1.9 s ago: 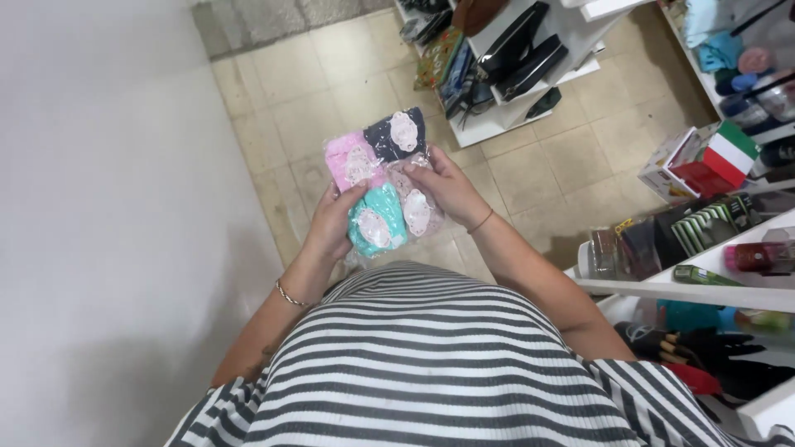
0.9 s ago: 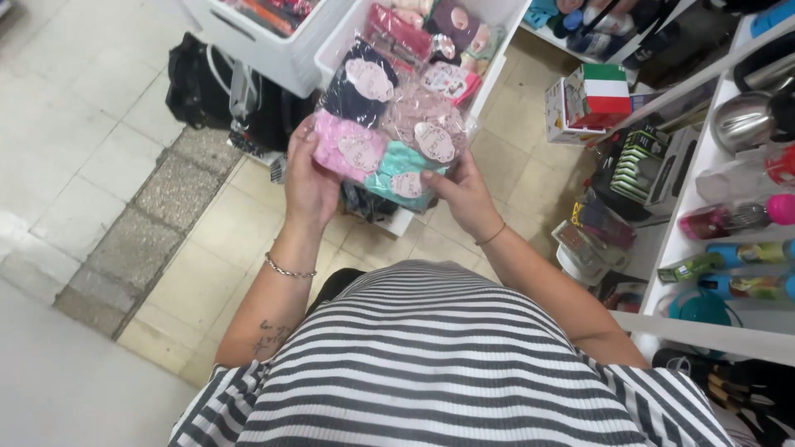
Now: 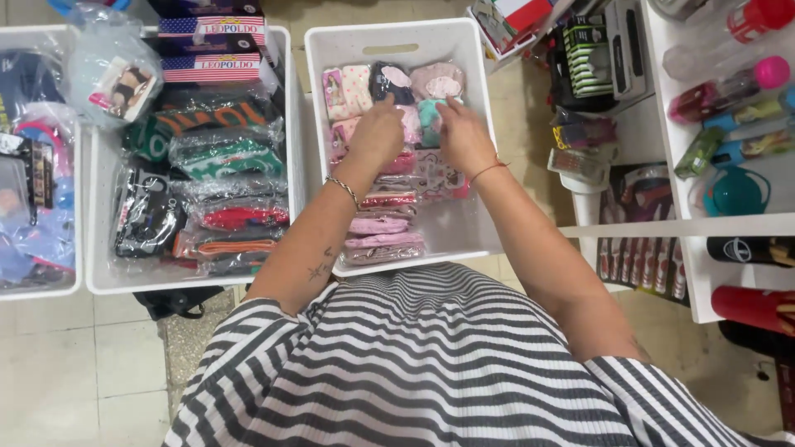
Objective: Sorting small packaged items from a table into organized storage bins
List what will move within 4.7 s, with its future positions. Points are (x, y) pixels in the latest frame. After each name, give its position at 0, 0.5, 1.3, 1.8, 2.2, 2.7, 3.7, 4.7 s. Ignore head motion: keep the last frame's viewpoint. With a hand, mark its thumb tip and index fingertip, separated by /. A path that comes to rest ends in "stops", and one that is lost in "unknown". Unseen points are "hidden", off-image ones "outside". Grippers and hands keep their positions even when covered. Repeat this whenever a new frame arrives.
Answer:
left hand: (399, 128)/(401, 119) (424, 133)/(426, 123) outside outside outside outside outside outside
right hand: (444, 127)/(435, 105) (445, 138)/(435, 114) outside outside outside outside outside outside

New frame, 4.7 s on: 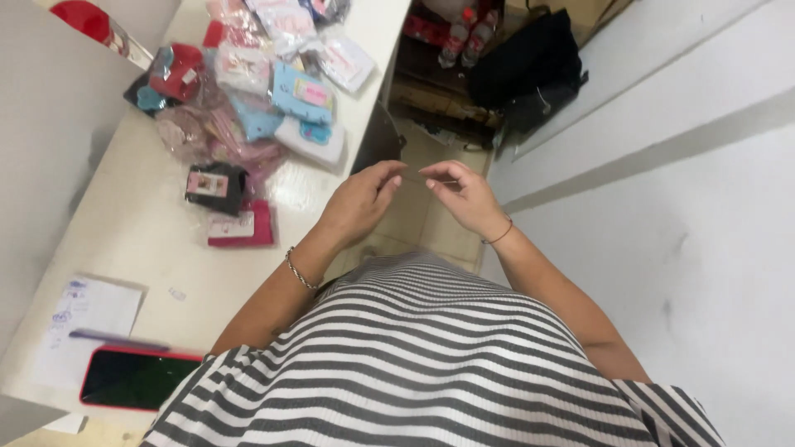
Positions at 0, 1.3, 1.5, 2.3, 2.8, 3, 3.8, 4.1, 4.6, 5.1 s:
clear bag of red, pink and gray packets: hidden outside outside (381, 2) (345, 81) (322, 136) (253, 290) (234, 298) (227, 320) (227, 320)
black garment packet with pink label: hidden outside outside outside (304, 39) (328, 68) (312, 71) (295, 148) (286, 289) (290, 303)
left hand: (399, 179)/(404, 165) (380, 40)/(357, 30) (374, 29)/(349, 26) (352, 28)/(352, 35) (334, 87)/(298, 83) (306, 150)/(275, 151) (274, 302)/(243, 345) (258, 278)/(249, 274) (268, 307)/(254, 290) (281, 319)/(253, 308)
right hand: (426, 180)/(424, 170) (341, 3)/outside outside (408, 23)/(389, 7) (364, 13)/outside (352, 50)/(342, 37) (328, 80)/(312, 60) (309, 164)/(299, 141) (288, 286)/(278, 295) (284, 312)/(276, 298)

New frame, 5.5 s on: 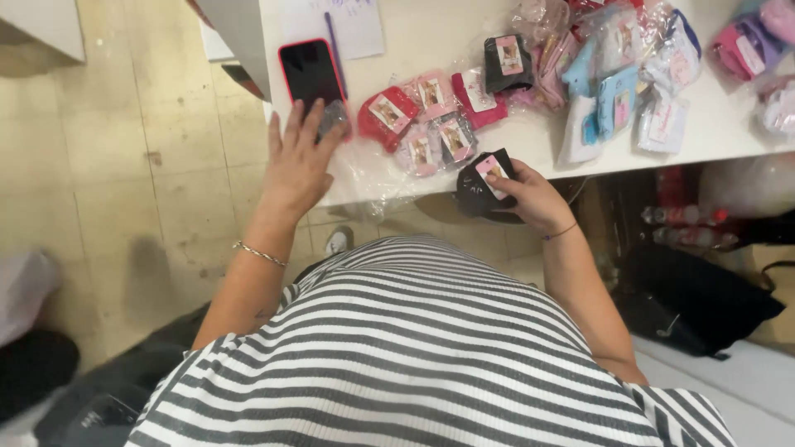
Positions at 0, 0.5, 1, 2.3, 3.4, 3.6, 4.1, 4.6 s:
clear bag of red, pink and gray packets: (420, 127) (403, 105) (419, 101) (427, 124) (425, 123) (429, 121) (461, 201) (422, 185)
black garment packet with pink label: (486, 181) (462, 109) (448, 198) (469, 168) (476, 151) (482, 165) (509, 170) (403, 140)
left hand: (323, 173)/(343, 128) (355, 158)/(368, 147) (436, 167)/(439, 159) (453, 209)/(461, 203) (449, 186)/(459, 180) (470, 177)/(494, 158) (520, 165)/(508, 140) (406, 117)/(404, 129)
right hand: (483, 177)/(487, 166) (462, 101)/(476, 95) (437, 204)/(459, 210) (475, 182)/(486, 181) (489, 205)/(515, 204) (443, 214)/(447, 208) (533, 212)/(539, 211) (488, 103)/(496, 93)

